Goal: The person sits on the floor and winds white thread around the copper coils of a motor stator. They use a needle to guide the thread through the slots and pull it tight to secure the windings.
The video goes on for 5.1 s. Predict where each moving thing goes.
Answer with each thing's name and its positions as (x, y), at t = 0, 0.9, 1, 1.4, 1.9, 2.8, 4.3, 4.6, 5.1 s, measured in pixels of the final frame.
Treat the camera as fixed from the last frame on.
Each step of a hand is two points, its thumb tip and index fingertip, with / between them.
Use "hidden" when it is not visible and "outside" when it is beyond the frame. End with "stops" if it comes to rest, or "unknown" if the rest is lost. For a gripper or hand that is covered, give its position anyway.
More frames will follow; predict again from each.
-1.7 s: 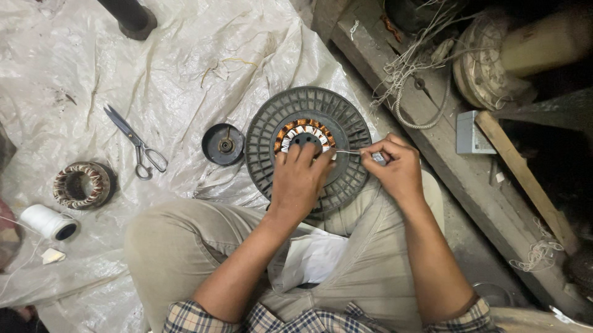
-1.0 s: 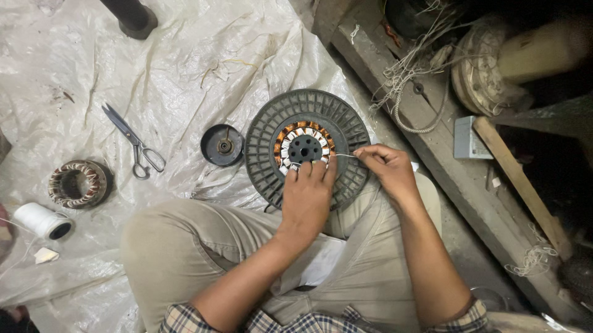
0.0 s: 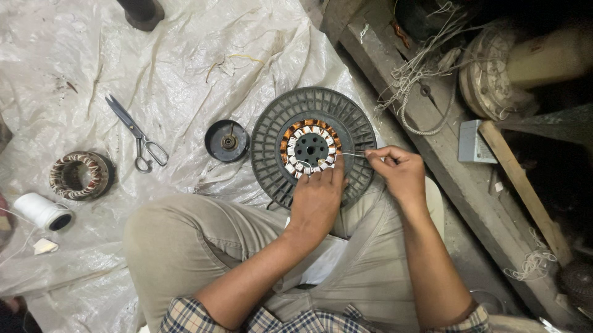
white thread: (354, 155) (351, 155) (352, 155) (355, 153) (357, 155) (354, 155) hidden (356, 157) (404, 185)
left hand: (346, 184)/(339, 157) (341, 180)/(333, 152) (339, 180)/(334, 155) (339, 180)/(337, 156) (336, 190)/(338, 158) (337, 191)/(338, 158) (339, 195)/(339, 189) (353, 192)/(339, 156) (342, 190)/(339, 184)
right hand: (369, 156)/(368, 155) (367, 158)/(364, 156) (367, 158)/(366, 154) (372, 158)/(373, 154) (369, 165)/(365, 164) (370, 156)/(364, 153) (322, 164)/(322, 155) (399, 128)/(394, 125) unknown

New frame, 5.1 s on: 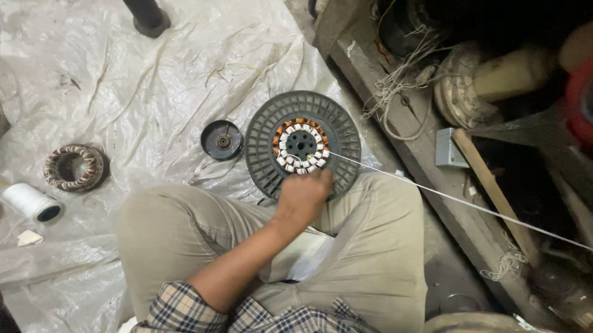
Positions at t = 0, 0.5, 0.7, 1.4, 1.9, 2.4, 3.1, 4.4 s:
white thread: (382, 172) (418, 196) (370, 172) (392, 169) stops
left hand: (329, 183)/(325, 177) (323, 174)/(324, 151) (316, 177)/(325, 150) (329, 161)/(324, 152) (314, 150)/(312, 139) (315, 151)/(312, 140) (318, 147)/(310, 144) (318, 152)/(311, 145)

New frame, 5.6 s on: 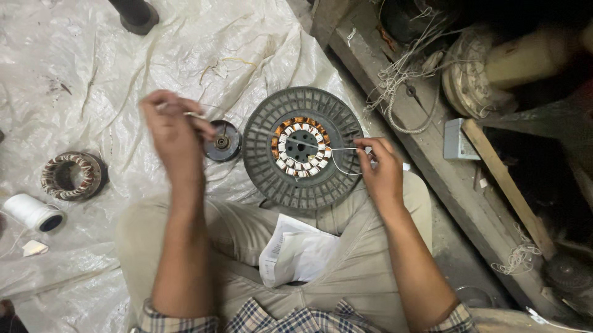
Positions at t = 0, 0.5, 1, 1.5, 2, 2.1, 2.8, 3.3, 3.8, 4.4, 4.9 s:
white thread: (320, 147) (265, 133) (269, 135) (227, 131) (311, 114) (308, 118) (351, 139) (344, 146) (344, 149) (343, 148) (340, 147)
thin wire needle: (181, 110) (20, 60) (70, 61) (112, 62) (148, 63) (148, 67) (271, 120) (350, 154) (350, 158) (348, 157) (342, 158)
left hand: (172, 97)/(176, 97) (62, 113)/(47, 109) (50, 130)/(27, 123) (49, 124)/(22, 111) (119, 97)/(131, 88) (126, 98)/(135, 95) (323, 158)/(325, 157) (322, 155)/(319, 153) (318, 160)/(316, 151) stops
right hand: (358, 152)/(358, 140) (302, 185)/(318, 135) (300, 194)/(296, 180) (325, 167)/(316, 160) (365, 142)/(363, 134) (361, 143)/(358, 134) (382, 150)/(387, 134) (358, 160)/(359, 152) (360, 160)/(360, 154) (357, 158)/(355, 154) (353, 159)/(349, 156)

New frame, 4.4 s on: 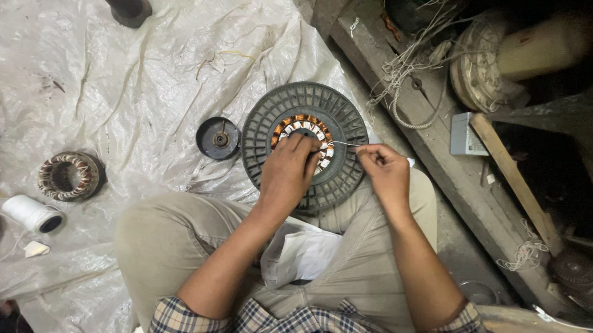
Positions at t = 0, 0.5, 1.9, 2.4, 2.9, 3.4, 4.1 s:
white thread: (346, 143) (342, 142) (365, 147) (368, 130) (378, 127) (354, 140) (348, 144)
left hand: (319, 156)/(318, 147) (319, 155)/(319, 147) (196, 102)/(198, 106) (239, 108)/(239, 110) (278, 121)/(278, 122) (324, 151)/(320, 146) (321, 154)/(311, 153)
right hand: (360, 152)/(358, 148) (356, 153)/(352, 150) (423, 148)/(412, 132) (423, 131)/(425, 123) (435, 125)/(438, 115) (337, 163)/(343, 141) (356, 157)/(357, 149)

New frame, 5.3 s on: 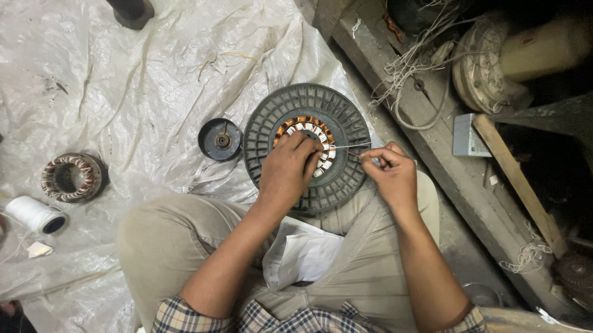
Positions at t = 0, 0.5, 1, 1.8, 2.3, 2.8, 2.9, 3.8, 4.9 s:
thin wire needle: (352, 154) (346, 155) (340, 153) (342, 153) (342, 156) (350, 159) (348, 159) (346, 163) (350, 157)
right hand: (363, 160)/(363, 156) (357, 157)/(354, 154) (348, 158)/(346, 152) (350, 158)/(351, 155) (350, 163)/(358, 161) (358, 164)/(363, 163) (356, 163)/(363, 163) (352, 167)/(355, 165) (358, 163)/(362, 160)

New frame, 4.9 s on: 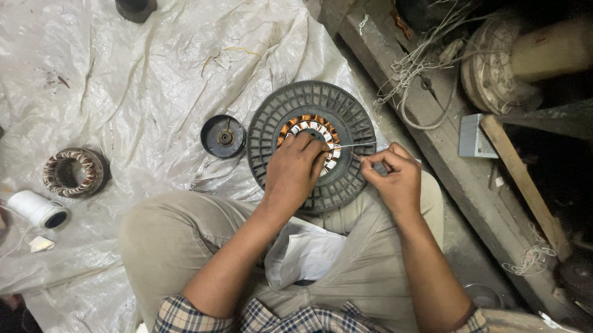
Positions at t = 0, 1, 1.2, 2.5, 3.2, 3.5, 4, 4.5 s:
white thread: (356, 145) (356, 146) (356, 146) (356, 146) (352, 146) (352, 147) (347, 147) (277, 140)
thin wire needle: (355, 156) (356, 161) (352, 161) (346, 164) (340, 157) (341, 157) (318, 148) hidden
left hand: (325, 156)/(323, 151) (326, 156)/(324, 151) (326, 156)/(323, 151) (325, 156)/(323, 151) (330, 158)/(323, 153) (335, 155)/(326, 151) (321, 143)/(315, 141) (42, 126)/(57, 134)
right hand: (363, 162)/(368, 159) (360, 165)/(364, 168) (357, 165)/(362, 170) (351, 169)/(354, 164) (349, 163)/(347, 156) (348, 162)/(348, 156) (348, 159)/(351, 150) (345, 152)/(345, 145)

